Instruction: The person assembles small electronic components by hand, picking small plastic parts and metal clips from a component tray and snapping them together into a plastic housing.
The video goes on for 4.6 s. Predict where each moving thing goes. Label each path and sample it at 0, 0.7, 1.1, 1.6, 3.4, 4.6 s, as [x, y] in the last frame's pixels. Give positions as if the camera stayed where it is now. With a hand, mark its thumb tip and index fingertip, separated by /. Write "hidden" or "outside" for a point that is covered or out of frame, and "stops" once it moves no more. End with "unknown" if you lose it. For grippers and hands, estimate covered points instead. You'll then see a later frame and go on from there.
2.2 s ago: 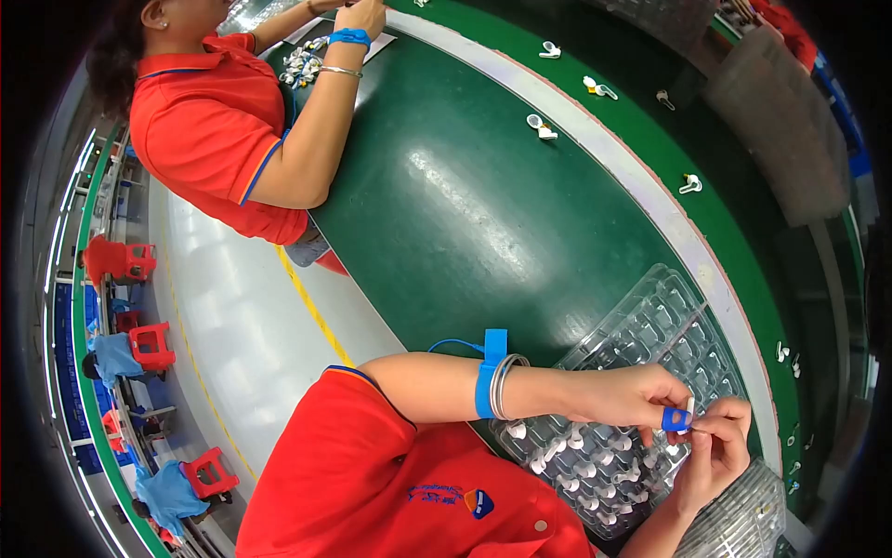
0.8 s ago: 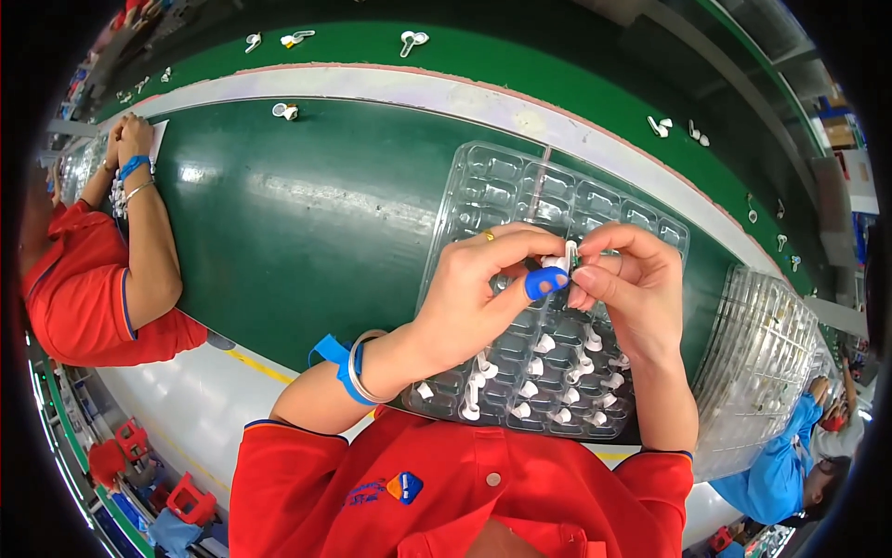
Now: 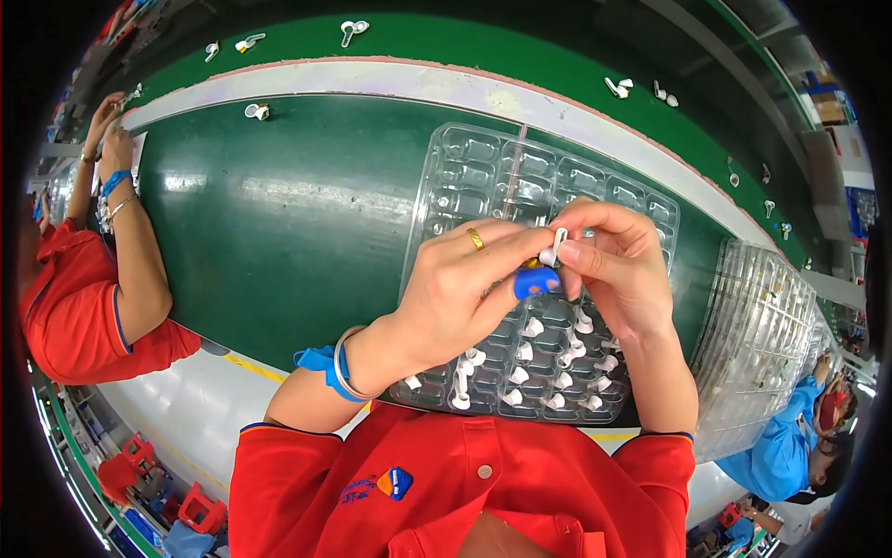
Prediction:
white earbud assembly with gold battery: [552, 250] [542, 257] [551, 272] [454, 31] [285, 66] [285, 66]
left hand: [538, 275]/[548, 236] [544, 288]/[553, 246] [538, 296]/[554, 257] [438, 43]/[451, 16] [478, 388]/[437, 352] [485, 374]/[462, 335]
right hand: [566, 250]/[554, 220] [551, 262]/[551, 236] [552, 279]/[551, 250] [629, 175]/[628, 153] [544, 357]/[560, 354] [583, 353]/[595, 348]

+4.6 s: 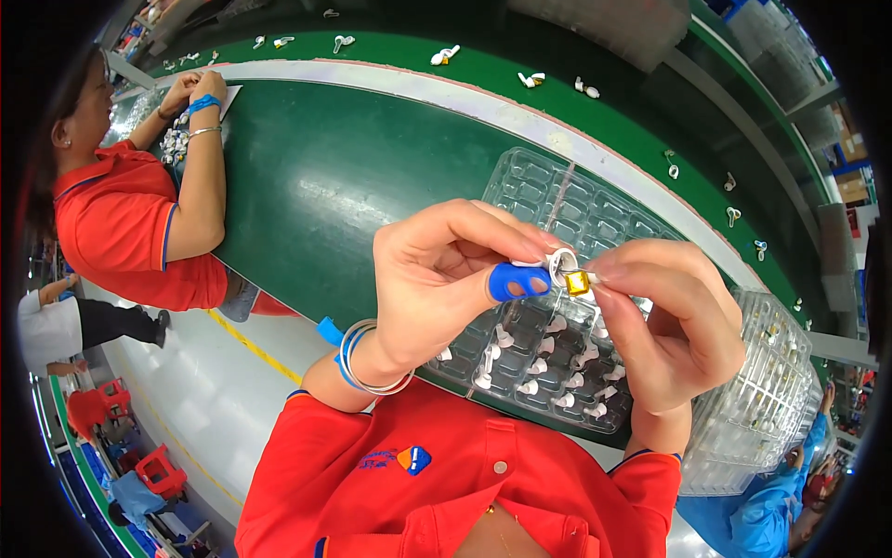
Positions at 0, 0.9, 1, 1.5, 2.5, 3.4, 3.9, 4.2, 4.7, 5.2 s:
white earbud assembly with green circuit board: [563, 268] [574, 242] [571, 242] [567, 239] [578, 257] [569, 230] [565, 220] [568, 225] [571, 231] [557, 212]
left hand: [535, 288]/[523, 254] [549, 253]/[559, 209] [549, 252]/[561, 207] [555, 244]/[569, 215] [576, 261]/[581, 238] [562, 220]/[575, 207] [550, 207]/[572, 195] [548, 213]/[570, 201] [554, 219]/[575, 206] [531, 212]/[549, 179]
right hand: [605, 287]/[616, 269] [600, 254]/[586, 226] [592, 257]/[578, 227] [603, 263]/[617, 246] [599, 281]/[612, 267] [596, 257]/[598, 244] [598, 234]/[602, 227] [611, 230]/[619, 219] [599, 246]/[608, 228] [559, 265]/[577, 224]

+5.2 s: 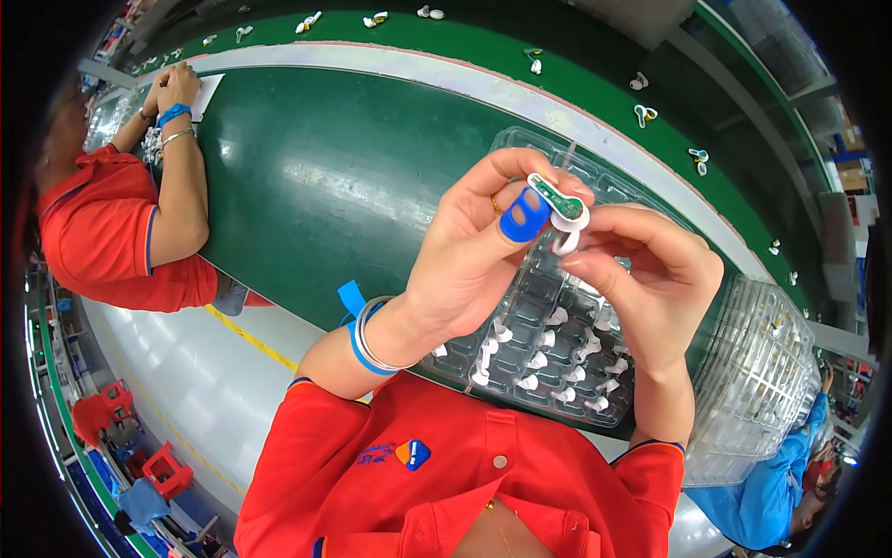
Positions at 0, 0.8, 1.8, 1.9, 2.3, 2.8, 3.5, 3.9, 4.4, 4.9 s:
white earbud assembly with green circuit board: [562, 205] [546, 194] [612, 252] [613, 251] [604, 233] [476, 137] [471, 154] [489, 162] [492, 161] [483, 159]
wired circuit board with battery and white earpiece: [534, 60] [534, 60] [534, 60] [534, 60] [534, 60] [534, 60] outside [601, 46] hidden hidden
white earbud assembly with blue stem strip: [698, 160] [698, 160] [698, 160] [698, 160] [698, 160] [698, 160] [698, 160] [698, 160] [572, 50] [574, 62]
left hand: [533, 206]/[553, 167] [511, 191]/[572, 171] [578, 261]/[590, 223] [578, 259]/[590, 221] [566, 242]/[580, 202] [461, 132]/[480, 120] [453, 143]/[486, 145] [471, 148]/[498, 153] [476, 149]/[500, 149] [466, 147]/[494, 146]
right hand: [563, 263]/[583, 217] [595, 241]/[608, 213] [602, 272]/[630, 247] [603, 275]/[627, 249] [604, 257]/[627, 236] [564, 148]/[559, 122] outside [584, 14]/[587, 28] [596, 77]/[602, 74] [534, 49]/[518, 30]

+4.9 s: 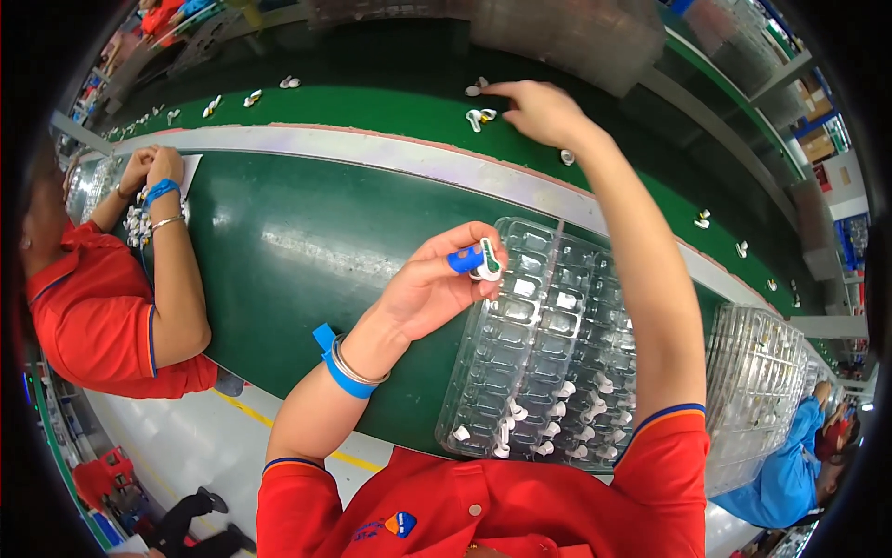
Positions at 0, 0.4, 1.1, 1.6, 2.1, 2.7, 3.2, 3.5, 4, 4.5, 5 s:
white earbud assembly with green circuit board: [488, 261] [474, 258] [466, 252] [587, 307] [607, 344] [571, 343] [577, 279] [572, 272] [389, 193] [261, 174] [279, 160]
wired circuit board with battery and white earpiece: hidden hidden [690, 307] hidden hidden [703, 339] stops
left hand: [471, 253]/[495, 244] [454, 249]/[475, 240] [449, 247]/[462, 236] [557, 300]/[573, 265] [583, 333]/[598, 306] [559, 349]/[547, 315] [553, 273]/[560, 245] [551, 259]/[560, 236] [368, 188]/[398, 166] [246, 166]/[266, 157] [276, 165]/[282, 145]
right hand: [511, 117]/[494, 99] [593, 142]/[593, 133] [684, 276]/[687, 275] [636, 313]/[640, 293] [603, 356]/[629, 335] [590, 369]/[603, 353] [625, 320]/[645, 307] [645, 302]/[665, 290] [652, 292]/[661, 278] [657, 283]/[662, 269] [704, 283]/[711, 282]

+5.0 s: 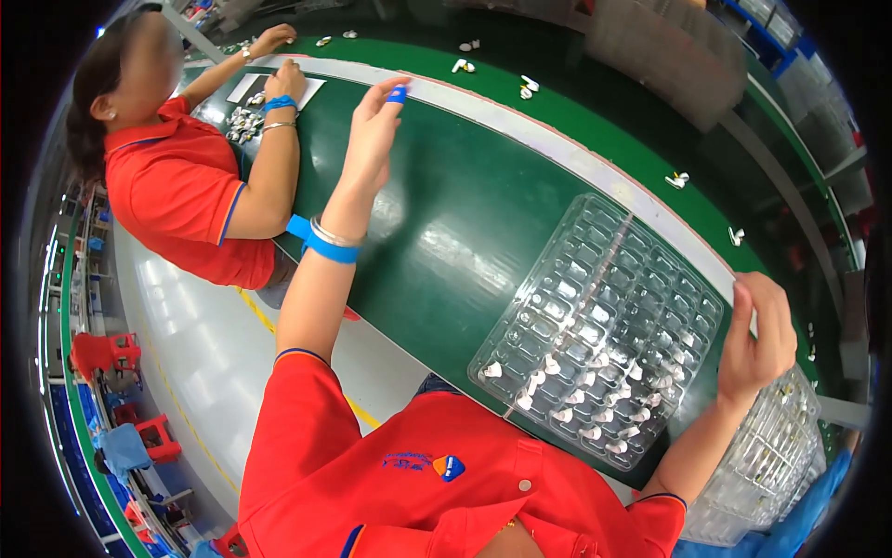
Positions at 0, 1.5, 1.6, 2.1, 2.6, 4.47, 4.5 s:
white earbud assembly with green circuit board: [403, 92] [380, 113] stops
wired circuit board with battery and white earpiece: [732, 362] [732, 362] [732, 362] [726, 362] [720, 315] [640, 314] [643, 315]
left hand: [399, 95]/[407, 83] [588, 208]/[598, 223] [587, 211]/[597, 226] [606, 230]/[613, 219] [641, 289]/[654, 269] [580, 315]/[597, 300] [563, 326]/[581, 311]
right hand: [742, 281]/[747, 280] [848, 320]/[838, 325] [846, 318]/[836, 322] [736, 347]/[747, 337] [723, 311]/[723, 304] [654, 312]/[648, 298] [662, 312]/[654, 298]

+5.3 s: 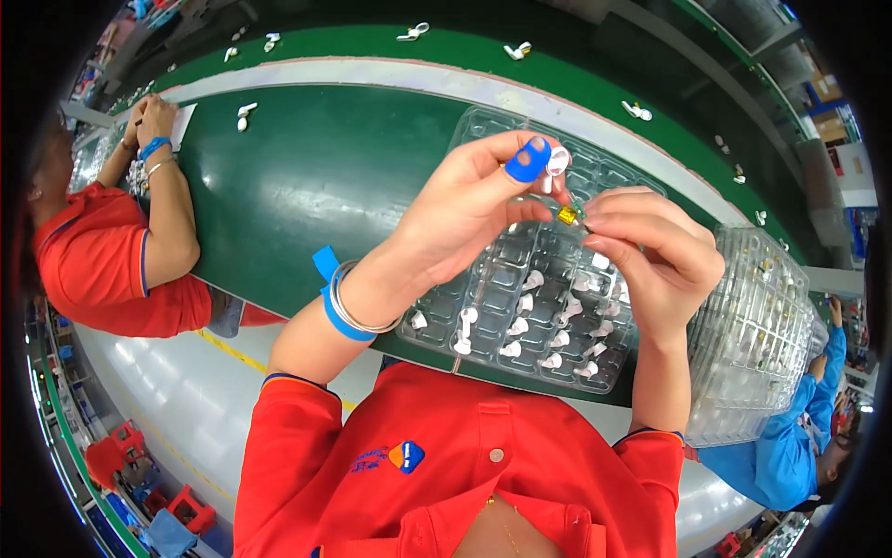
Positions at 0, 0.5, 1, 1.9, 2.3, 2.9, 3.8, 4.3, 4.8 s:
wired circuit board with battery and white earpiece: [574, 218] [577, 226] [571, 242] [583, 233] [591, 211] [587, 212] [578, 198] stops
white plastic earbud housing: [556, 163] [586, 205] [584, 228] [589, 207] [583, 200] [580, 199] [573, 188] stops
left hand: [542, 150]/[566, 163] [571, 198]/[590, 196] [571, 221]/[579, 230] [556, 191]/[586, 211] [573, 196]/[590, 206] [571, 216]/[574, 196] [561, 204]/[571, 184] [563, 200]/[569, 177] [552, 201]/[577, 170]
right hand: [587, 239]/[596, 223] [587, 235]/[604, 217] [577, 247]/[580, 200] [609, 180]/[585, 189] [612, 182]/[595, 185] [604, 185]/[588, 189] [586, 200]/[587, 176] [590, 198]/[595, 180] [586, 196]/[586, 177]

